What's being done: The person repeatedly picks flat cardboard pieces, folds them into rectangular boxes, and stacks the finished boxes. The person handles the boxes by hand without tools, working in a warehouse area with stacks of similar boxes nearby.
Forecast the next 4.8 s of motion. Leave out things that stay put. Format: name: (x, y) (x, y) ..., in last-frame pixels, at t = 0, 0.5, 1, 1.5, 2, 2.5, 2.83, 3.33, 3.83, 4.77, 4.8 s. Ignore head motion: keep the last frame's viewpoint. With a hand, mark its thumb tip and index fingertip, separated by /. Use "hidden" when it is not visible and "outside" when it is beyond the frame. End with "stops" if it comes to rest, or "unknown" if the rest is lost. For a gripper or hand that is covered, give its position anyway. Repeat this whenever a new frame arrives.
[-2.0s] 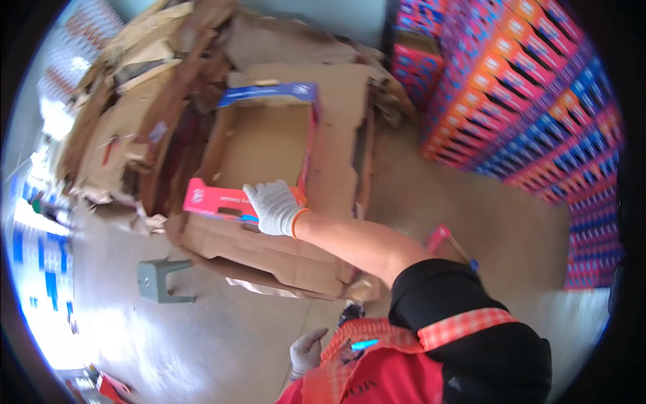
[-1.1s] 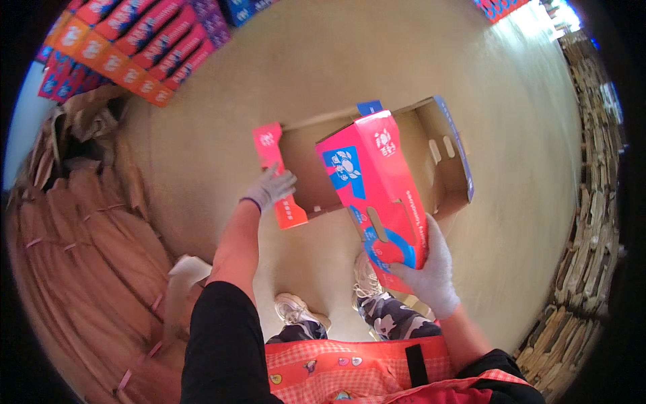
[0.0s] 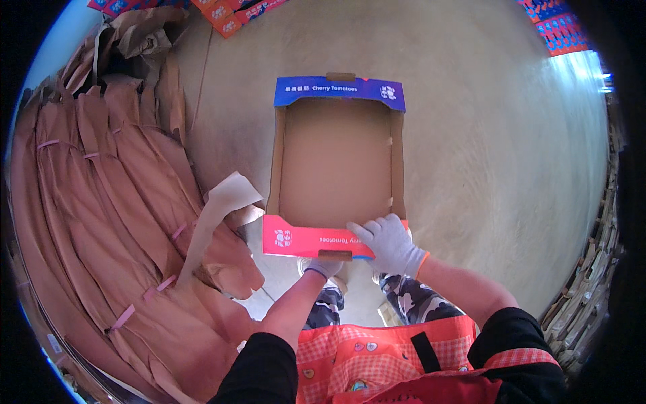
cherry tomato cardboard box: (336, 167) (329, 160) (326, 159) (307, 185) stops
cherry tomato cardboard box: hidden hidden hidden hidden (60, 296) (48, 317) hidden hidden (54, 343) hidden hidden
left hand: (345, 249)/(346, 243) (343, 251)/(343, 245) (427, 291)/(422, 289) outside (82, 315)/(89, 309) (86, 327)/(72, 311) (101, 371)/(89, 363) outside (101, 373)/(99, 350) unknown
right hand: (368, 252)/(350, 224) (369, 240)/(346, 217) (363, 235)/(359, 207) outside/(206, 396) (79, 294)/(71, 237) (89, 344)/(60, 314) (80, 368)/(60, 353) outside (83, 359)/(54, 306) unknown

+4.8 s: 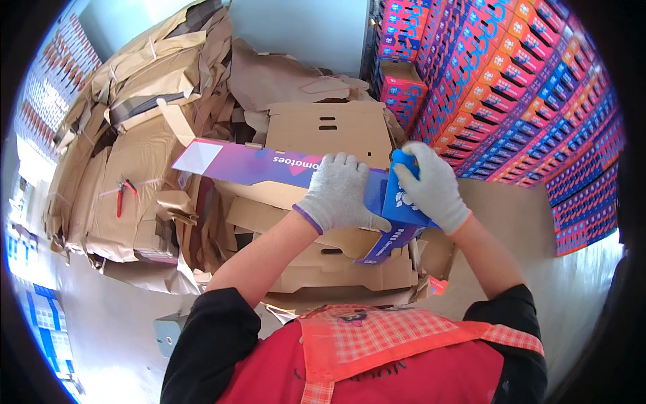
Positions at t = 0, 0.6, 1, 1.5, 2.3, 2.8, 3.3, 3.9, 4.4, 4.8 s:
cherry tomato cardboard box: (298, 197) (292, 200) (327, 190) (370, 167) (343, 178) (352, 222) (347, 239) (349, 210) (323, 215) (324, 216)
left hand: (380, 230)/(358, 174) (361, 199)/(344, 153) (297, 316)/(265, 253) (412, 266)/(395, 210) (396, 286)/(369, 226) (280, 248)/(289, 240) (303, 330)/(313, 311) (289, 254)/(283, 239) (370, 295)/(371, 272) (394, 253)/(376, 199)
right hand: (398, 168)/(404, 153) (355, 197)/(356, 173) (405, 179)/(396, 178) (401, 217)/(406, 203) (326, 152)/(334, 149) (399, 273)/(395, 270) (401, 308)/(392, 297) (398, 225)/(393, 213) (362, 203)/(364, 163) (423, 198)/(429, 181)

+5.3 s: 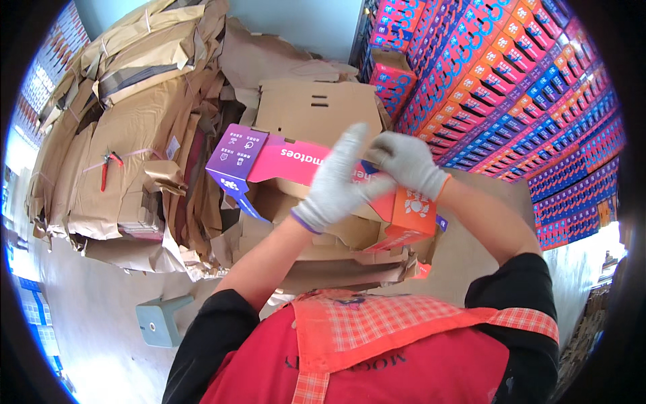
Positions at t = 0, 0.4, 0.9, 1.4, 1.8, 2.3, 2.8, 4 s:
cherry tomato cardboard box: (318, 187) (326, 168) (382, 154) (379, 156) (381, 158) (382, 164) (328, 165) (332, 197)
left hand: (389, 184)/(360, 130) (293, 303)/(262, 225) (423, 256)/(420, 194) (423, 260)/(388, 188) (420, 260)/(403, 197) (419, 256)/(401, 208) (310, 255)/(294, 206) (248, 215)/(255, 198)
right hand: (367, 162)/(373, 150) (398, 149)/(389, 148) (414, 190)/(416, 173) (392, 214)/(391, 205) (390, 214)/(382, 208) (376, 213)/(363, 208) (368, 198)/(356, 173) (396, 216)/(391, 201)

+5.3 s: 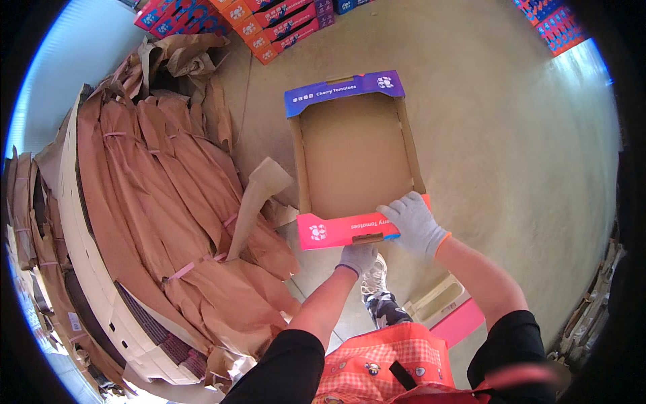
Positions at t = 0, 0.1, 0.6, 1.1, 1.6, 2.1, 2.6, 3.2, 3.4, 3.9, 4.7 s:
cherry tomato cardboard box: (353, 162) (353, 162) (337, 158) stops
cherry tomato cardboard box: (86, 273) (86, 273) (86, 273) (111, 260) (102, 278) (98, 298) (111, 340) (101, 296) (55, 298) (63, 355) (71, 331)
left hand: (374, 251)/(371, 241) (373, 251)/(370, 242) outside/(415, 401) (114, 297)/(127, 292) (119, 326)/(121, 312) (141, 357)/(134, 350) outside/(181, 403) (128, 352)/(133, 331) (136, 346)/(139, 348) unknown
right hand: (389, 237)/(382, 210) (388, 233)/(379, 207) (320, 284)/(308, 254) (128, 249)/(124, 203) (129, 281)/(133, 247) (172, 334)/(161, 328) outside (129, 313)/(130, 264) unknown

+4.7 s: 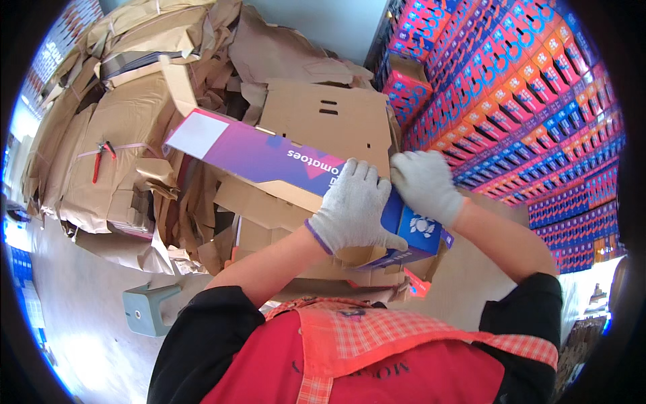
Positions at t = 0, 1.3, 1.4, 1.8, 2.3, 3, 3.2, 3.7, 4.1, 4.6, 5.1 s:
cherry tomato cardboard box: (303, 187) (377, 169) (376, 164) (366, 169) (320, 185) (339, 209) (325, 241) (335, 200) (308, 202) (296, 217) (287, 216)
left hand: (395, 245)/(375, 184) (411, 266)/(389, 204) (413, 268)/(380, 200) (398, 274)/(374, 215) (292, 261)/(302, 236) (290, 279)/(295, 261) (268, 328)/(284, 312) (271, 240)/(265, 225) (320, 275)/(328, 282) (360, 252)/(340, 190) (371, 258)/(344, 202)
right hand: (394, 169)/(405, 172) (397, 233)/(405, 219) (395, 231)/(405, 222) (341, 173)/(339, 159) (381, 194)/(382, 191) (384, 262)/(390, 253) (383, 322)/(369, 305) (383, 226)/(380, 208) (365, 226)/(356, 177) (371, 192)/(385, 162) (362, 176)/(372, 178)

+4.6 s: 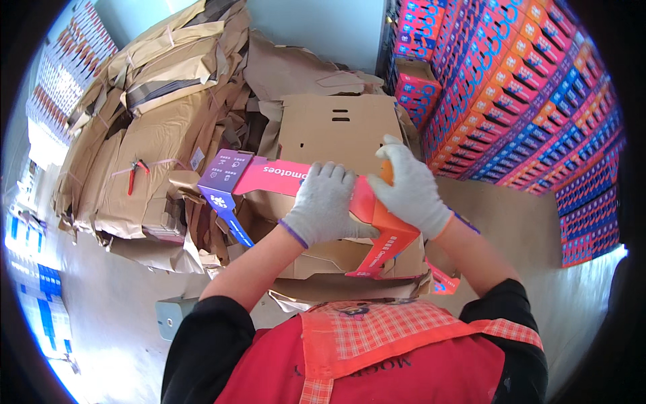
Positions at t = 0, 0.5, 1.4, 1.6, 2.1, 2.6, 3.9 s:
cherry tomato cardboard box: (308, 207) (299, 210) (392, 169) (396, 158) (389, 156) (313, 187) (454, 245)
left hand: (369, 237)/(346, 182) (380, 242)/(351, 192) (386, 259)/(393, 208) (422, 256)/(407, 193) (425, 261)/(409, 209) (303, 263)/(287, 232) (427, 307)/(426, 303)
right hand: (371, 178)/(381, 150) (368, 169)/(379, 170) (418, 190)/(413, 186) (421, 202)/(426, 186) (367, 203)/(367, 192) (321, 255)/(317, 223) (437, 290)/(440, 274)

